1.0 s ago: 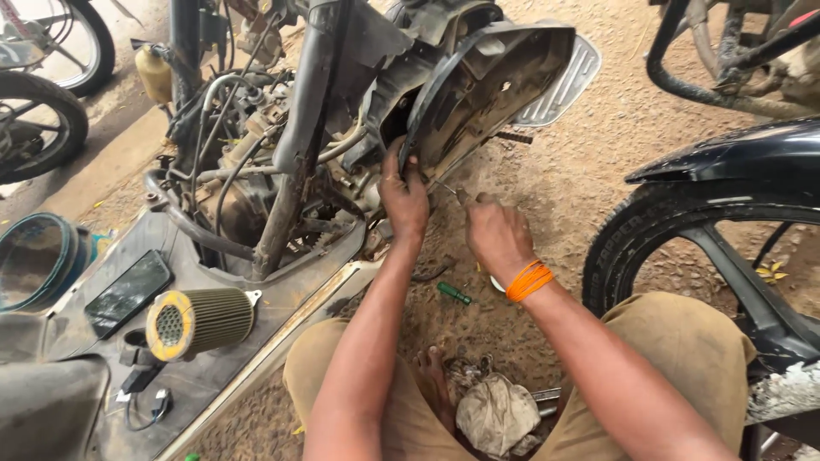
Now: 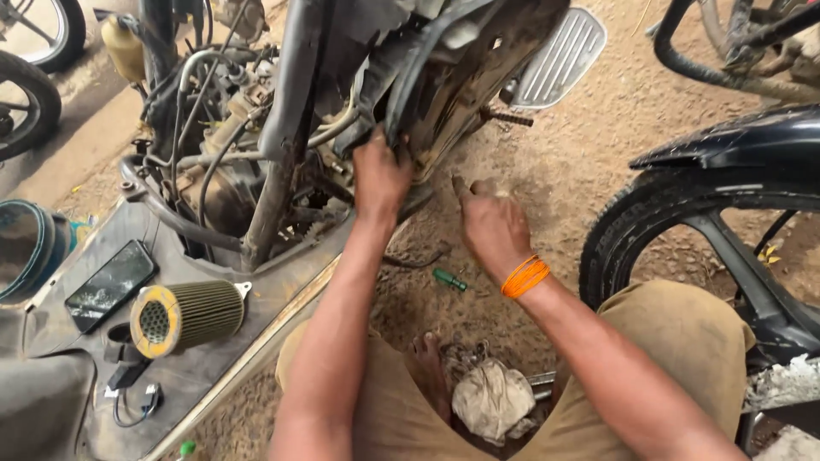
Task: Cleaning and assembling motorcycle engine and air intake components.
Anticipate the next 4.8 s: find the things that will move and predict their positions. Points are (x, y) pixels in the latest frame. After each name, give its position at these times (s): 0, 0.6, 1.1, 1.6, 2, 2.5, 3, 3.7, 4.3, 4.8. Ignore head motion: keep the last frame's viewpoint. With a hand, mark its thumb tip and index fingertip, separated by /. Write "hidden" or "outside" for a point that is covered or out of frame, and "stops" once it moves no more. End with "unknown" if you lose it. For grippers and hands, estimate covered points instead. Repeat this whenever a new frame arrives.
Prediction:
black plastic air filter cover: (468, 67) (475, 77) (476, 77) (473, 69) (484, 81) (484, 81) (490, 76) (479, 72) (467, 63) (463, 72)
metal-shaft screwdriver: (459, 187) (441, 220) (458, 189) (461, 210) (466, 206) (460, 201) (469, 191) (448, 210) (447, 186) (440, 210)
left hand: (403, 138)/(393, 136) (406, 150)/(397, 123) (406, 148)/(394, 123) (409, 155)/(401, 143) (414, 153)/(406, 137) (412, 151)/(406, 132) (415, 150)/(405, 134) (404, 154)/(391, 128) (392, 141)/(386, 124) (392, 148)/(385, 130)
right hand: (472, 207)/(461, 189) (444, 221)/(437, 219) (471, 207)/(460, 189) (466, 216)/(454, 199) (465, 216)/(455, 202) (473, 210)/(458, 198) (476, 202)/(469, 186) (462, 214)/(451, 198) (455, 198)/(446, 184) (450, 208)/(438, 191)

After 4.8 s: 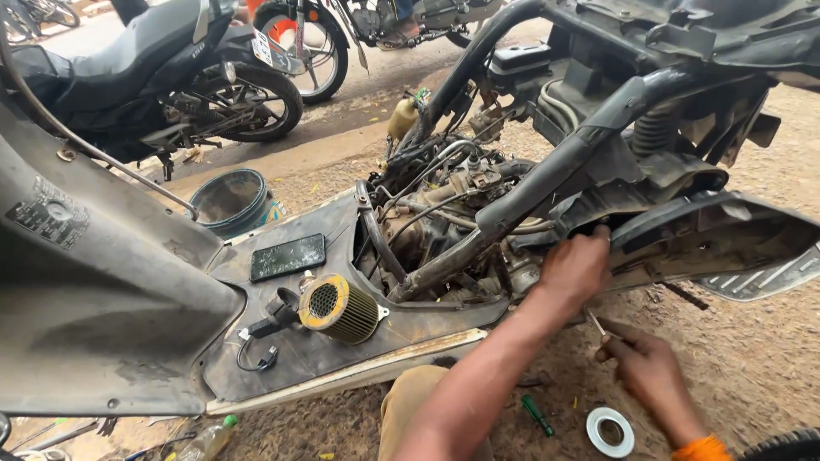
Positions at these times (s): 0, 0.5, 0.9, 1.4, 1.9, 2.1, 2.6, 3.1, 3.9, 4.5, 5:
black plastic air filter cover: (707, 238) (675, 241) (717, 259) (717, 257) (717, 262) (710, 256) (709, 259) (713, 254) (711, 253) (688, 294) (722, 315)
metal-shaft screwdriver: (602, 333) (628, 329) (623, 344) (629, 326) (626, 335) (618, 335) (630, 334) (634, 334) (632, 347) (757, 346) hidden
left hand: (595, 259)/(597, 242) (598, 258)/(598, 247) (594, 274)/(596, 265) (603, 273)/(603, 242) (609, 270)/(604, 248) (604, 268)/(600, 246) (604, 268)/(600, 244) (603, 275)/(601, 242) (597, 274)/(597, 238) (597, 294)/(617, 265) (628, 310)/(682, 296)
right hand: (615, 338)/(608, 316) (629, 338)/(622, 322) (627, 350)/(617, 326) (649, 356)/(635, 344) (629, 344)/(624, 325) (623, 346)/(617, 326) (632, 343)/(622, 327) (636, 348)/(629, 328) (640, 363)/(630, 358) (782, 337)/(759, 335) outside/(808, 323)

